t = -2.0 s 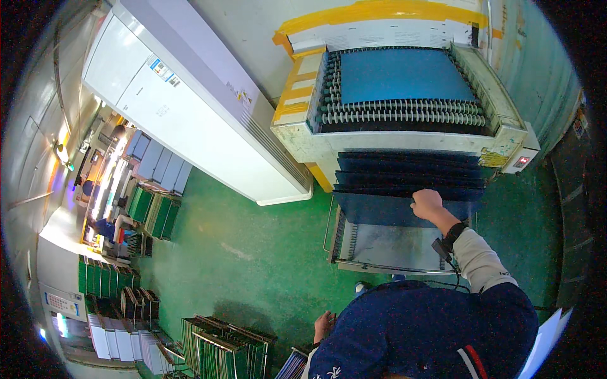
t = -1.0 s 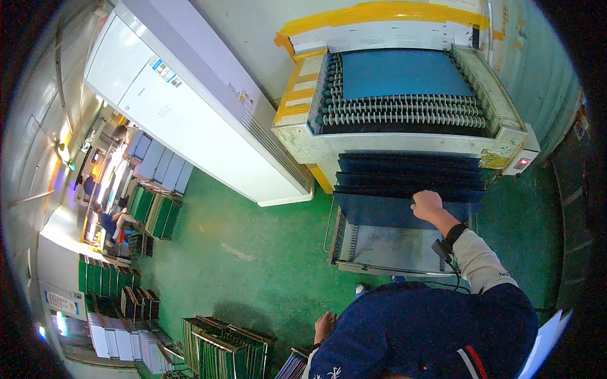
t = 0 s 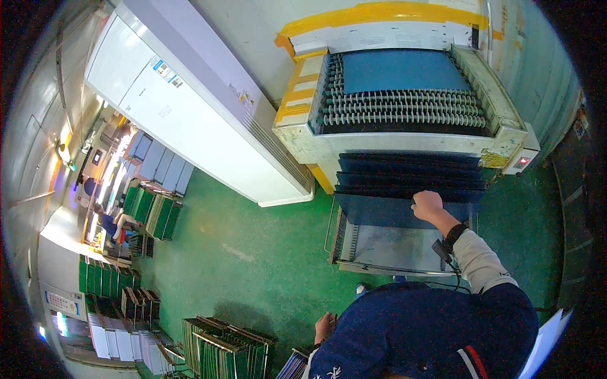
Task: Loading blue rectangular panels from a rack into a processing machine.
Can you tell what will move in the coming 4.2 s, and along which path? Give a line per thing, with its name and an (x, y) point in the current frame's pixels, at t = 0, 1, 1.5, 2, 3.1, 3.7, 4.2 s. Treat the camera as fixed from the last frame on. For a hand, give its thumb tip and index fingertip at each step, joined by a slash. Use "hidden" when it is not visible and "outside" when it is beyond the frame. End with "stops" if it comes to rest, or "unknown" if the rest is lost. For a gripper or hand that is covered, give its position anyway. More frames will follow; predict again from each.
right hand: (414, 208)/(420, 205) (414, 207)/(420, 204) (414, 208)/(419, 205) (415, 207)/(420, 204) (420, 202)/(421, 190) stops

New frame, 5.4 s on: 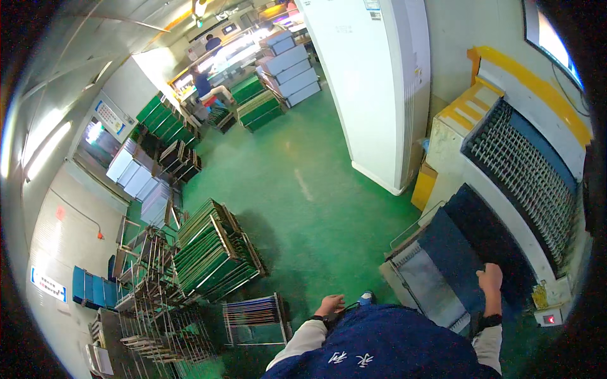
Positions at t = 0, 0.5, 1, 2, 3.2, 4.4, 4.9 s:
blue rectangular panel: (458, 262) (492, 234) (536, 197) (537, 171) stops
right hand: (480, 275)/(487, 269) (532, 272)/(539, 263) (542, 255)/(544, 247) (523, 221)/(513, 221) (482, 256)/(484, 251) (476, 266)/(484, 264) (477, 266)/(485, 261)

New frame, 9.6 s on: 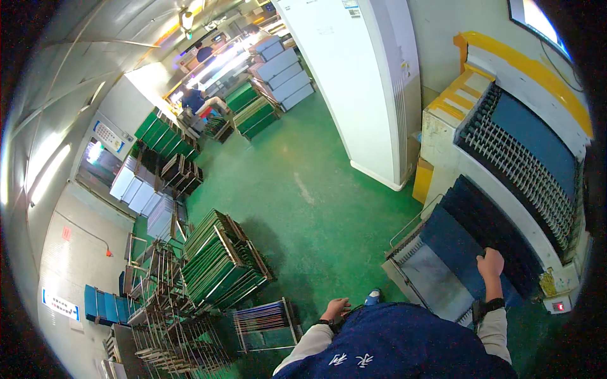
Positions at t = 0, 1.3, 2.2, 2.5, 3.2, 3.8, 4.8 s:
blue rectangular panel: (463, 254) (463, 254) (462, 254) (462, 254) (463, 253) (464, 254) (535, 179)
right hand: (480, 258)/(488, 251) (480, 259)/(488, 251) (480, 258)/(489, 250) (480, 258)/(488, 251) (480, 257)/(489, 249) (483, 259)/(490, 249) (547, 225)/(547, 223)

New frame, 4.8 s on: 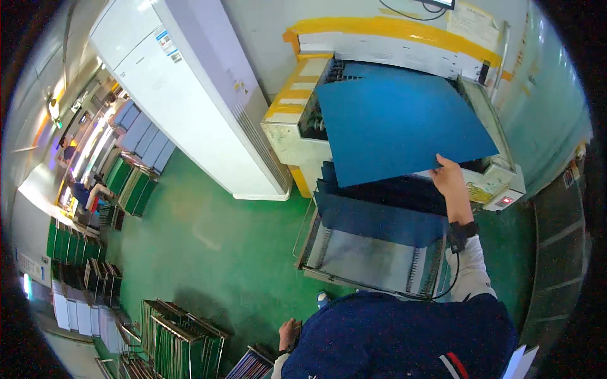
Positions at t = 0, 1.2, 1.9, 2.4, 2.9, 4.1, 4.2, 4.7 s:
blue rectangular panel: (400, 125) (394, 103) stops
right hand: (440, 155)/(439, 153) (408, 149)/(400, 154) (385, 202)/(385, 200) (390, 216)/(395, 211) (392, 219)/(395, 211) (392, 213)/(396, 202) stops

